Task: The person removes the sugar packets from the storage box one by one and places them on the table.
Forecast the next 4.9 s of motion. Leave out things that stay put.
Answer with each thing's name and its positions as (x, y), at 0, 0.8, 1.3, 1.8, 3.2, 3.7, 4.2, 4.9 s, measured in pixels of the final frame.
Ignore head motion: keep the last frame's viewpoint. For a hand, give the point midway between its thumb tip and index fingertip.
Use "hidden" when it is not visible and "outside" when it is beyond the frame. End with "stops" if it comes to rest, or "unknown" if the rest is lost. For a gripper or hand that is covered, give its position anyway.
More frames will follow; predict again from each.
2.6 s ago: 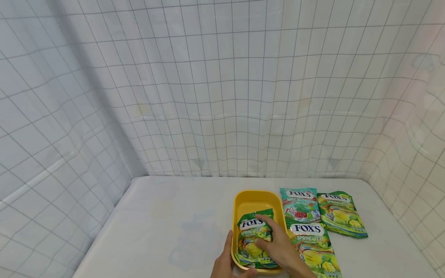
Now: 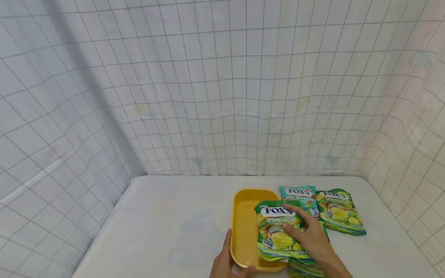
green Fox's Spring Tea candy packet: (282, 231) (303, 231) (317, 231) (328, 233) (350, 239) (350, 241) (350, 243) (351, 246)
right hand: (275, 211) (296, 212) (310, 212) (320, 213) (342, 219) (343, 222) (342, 223) (342, 228)

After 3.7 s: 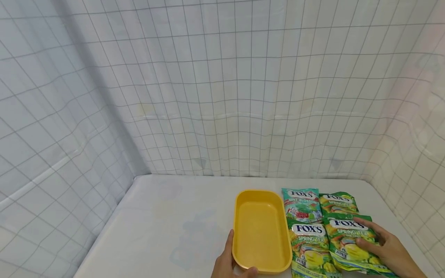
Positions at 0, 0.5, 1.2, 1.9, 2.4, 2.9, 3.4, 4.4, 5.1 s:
green Fox's Spring Tea candy packet: (353, 245) (353, 247) (354, 250) stops
right hand: (346, 225) (345, 227) (345, 231) (347, 236) (350, 235) (355, 236) (355, 233) (344, 224) (334, 220)

